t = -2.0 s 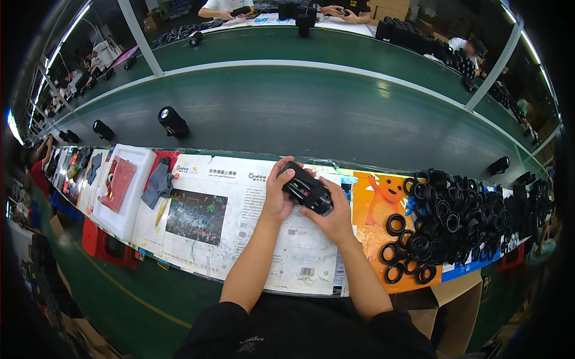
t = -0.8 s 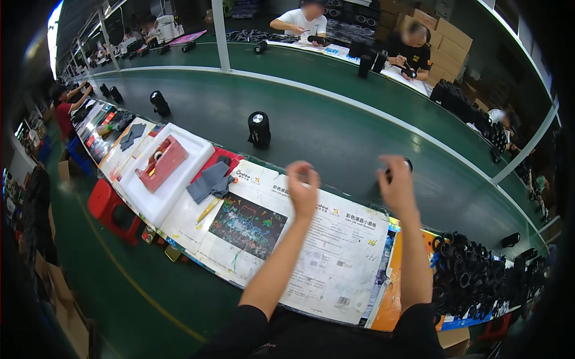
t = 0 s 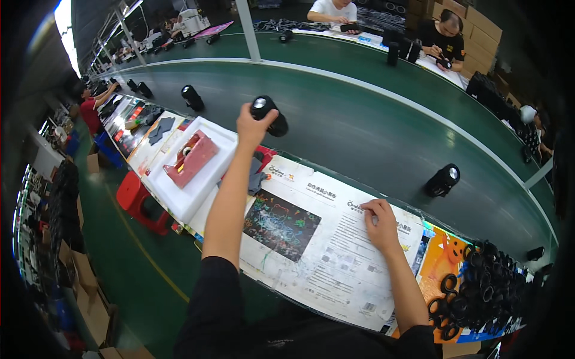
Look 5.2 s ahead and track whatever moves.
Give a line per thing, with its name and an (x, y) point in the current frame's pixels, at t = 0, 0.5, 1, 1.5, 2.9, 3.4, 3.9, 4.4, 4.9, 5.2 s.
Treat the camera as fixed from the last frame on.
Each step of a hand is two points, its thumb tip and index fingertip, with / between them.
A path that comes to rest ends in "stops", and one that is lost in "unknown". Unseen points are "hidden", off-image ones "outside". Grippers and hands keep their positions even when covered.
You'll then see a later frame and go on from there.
black cylindrical speaker: (269, 116) (155, 119) (166, 127) (157, 127) (156, 136) (158, 136) (158, 136) (158, 136) (158, 136) hidden
black cylindrical speaker: (192, 98) (192, 98) (192, 98) (196, 98) (169, 125) (169, 125) (169, 125) (169, 125) (169, 125) hidden
left hand: (276, 111)/(257, 104) (159, 116)/(144, 109) (166, 128)/(154, 119) (197, 101)/(193, 83) (154, 138)/(144, 123) (152, 145)/(140, 127) (275, 231)/(285, 227) (376, 357)/(379, 353) (400, 333)/(403, 331) (372, 355)/(374, 356)
right hand: (369, 212)/(365, 209) (270, 261)/(265, 240) (269, 261)/(266, 242) (274, 264)/(269, 241) (276, 256)/(268, 244) (278, 255)/(271, 244) (276, 254)/(269, 246) (278, 303)/(273, 297) (313, 281)/(310, 276) (330, 276)/(327, 273)

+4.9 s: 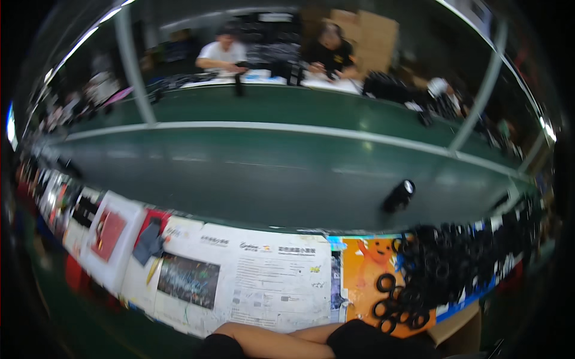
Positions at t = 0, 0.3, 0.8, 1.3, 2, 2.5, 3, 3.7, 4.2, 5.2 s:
handful of black plastic rings: hidden hidden hidden hidden hidden hidden outside (437, 357) (486, 329) (406, 261)
left hand: (355, 343)/(359, 340) outside outside outside (350, 344)/(379, 324) (350, 342)/(381, 320) (344, 340)/(369, 320) (362, 345)/(395, 322) (361, 328)/(379, 317) (314, 253)/(318, 238)
right hand: (242, 322)/(240, 319) (256, 314)/(254, 312) (250, 334)/(248, 334) outside (438, 358)/(455, 350) outside/(440, 354) outside (444, 352)/(438, 348) (493, 319)/(493, 317) (404, 268)/(408, 250)

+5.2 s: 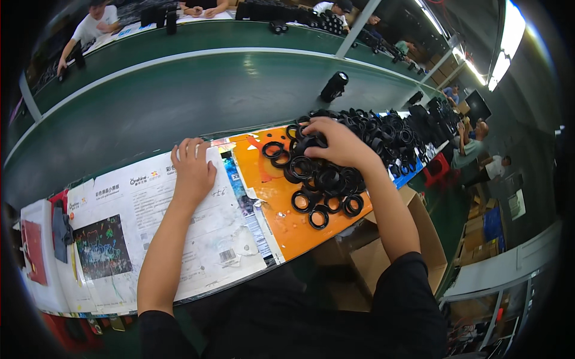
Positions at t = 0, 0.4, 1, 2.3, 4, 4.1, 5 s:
handful of black plastic rings: hidden hidden hidden (372, 256) (313, 142) (313, 140) hidden
left hand: (210, 164)/(208, 145) (197, 158)/(198, 144) (188, 156)/(185, 144) (179, 152)/(176, 139) (201, 164)/(199, 149) (201, 164)/(198, 149) (179, 158)/(179, 147)
right hand: (312, 151)/(310, 132) (432, 177)/(433, 175) (370, 243)/(386, 231) (359, 250)/(371, 246) (314, 170)/(314, 151) (314, 170)/(313, 150) (372, 228)/(376, 223)

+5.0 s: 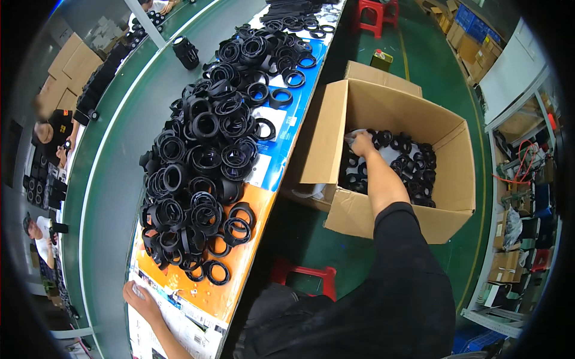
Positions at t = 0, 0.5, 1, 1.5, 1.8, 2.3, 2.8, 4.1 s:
white foam packing sheet: (388, 155) (388, 155) (388, 155) (388, 155) (388, 155) (388, 155) (388, 155) (377, 153)
right hand: (353, 143)/(355, 133) (355, 169)/(359, 166) (353, 145)/(352, 140) (355, 167)/(354, 169) (354, 160)/(350, 157) (359, 164)/(356, 156) (372, 148)/(363, 147) (386, 159)/(389, 149)

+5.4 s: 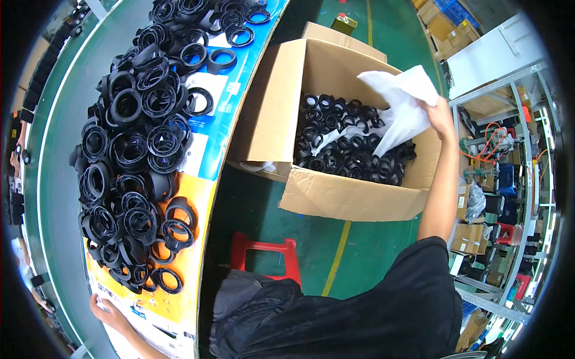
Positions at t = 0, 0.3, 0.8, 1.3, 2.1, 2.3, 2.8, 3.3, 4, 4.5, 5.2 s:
white foam packing sheet: (404, 103) (430, 88) (382, 129) (378, 126) (345, 122) (346, 125) (349, 138) (339, 137) (340, 139) (361, 145) (352, 141)
right hand: (420, 99)/(418, 94) (438, 67)/(439, 62) (340, 140)/(338, 133) (400, 122)/(390, 111) (311, 105)/(303, 92) (312, 102)/(315, 89) (314, 110)/(314, 102) (315, 120)/(315, 103) (319, 121)/(319, 107) (350, 135)/(347, 131) (325, 115)/(327, 107)

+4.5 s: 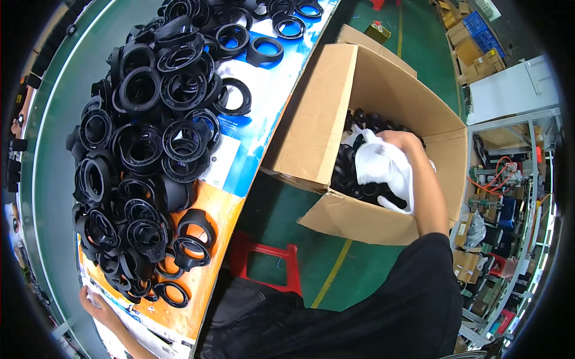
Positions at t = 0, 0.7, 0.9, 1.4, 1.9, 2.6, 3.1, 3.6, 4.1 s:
white foam packing sheet: (385, 163) (374, 157) (367, 154) (405, 159) (455, 162) outside (234, 346) (282, 325) (270, 198)
left hand: (91, 294)/(83, 287) (93, 291)/(84, 284) (93, 294)/(85, 286) (93, 294)/(85, 286) (90, 290)/(79, 285) outside/(315, 356) (264, 357)/(256, 334) (279, 332)/(276, 303) (240, 332)/(241, 325)
right hand: (377, 152)/(373, 147) (353, 125)/(355, 117) (345, 129)/(341, 124) (376, 135)/(371, 129) (488, 131)/(478, 116) outside outside/(233, 343) (285, 340)/(274, 336) (280, 184)/(291, 183)

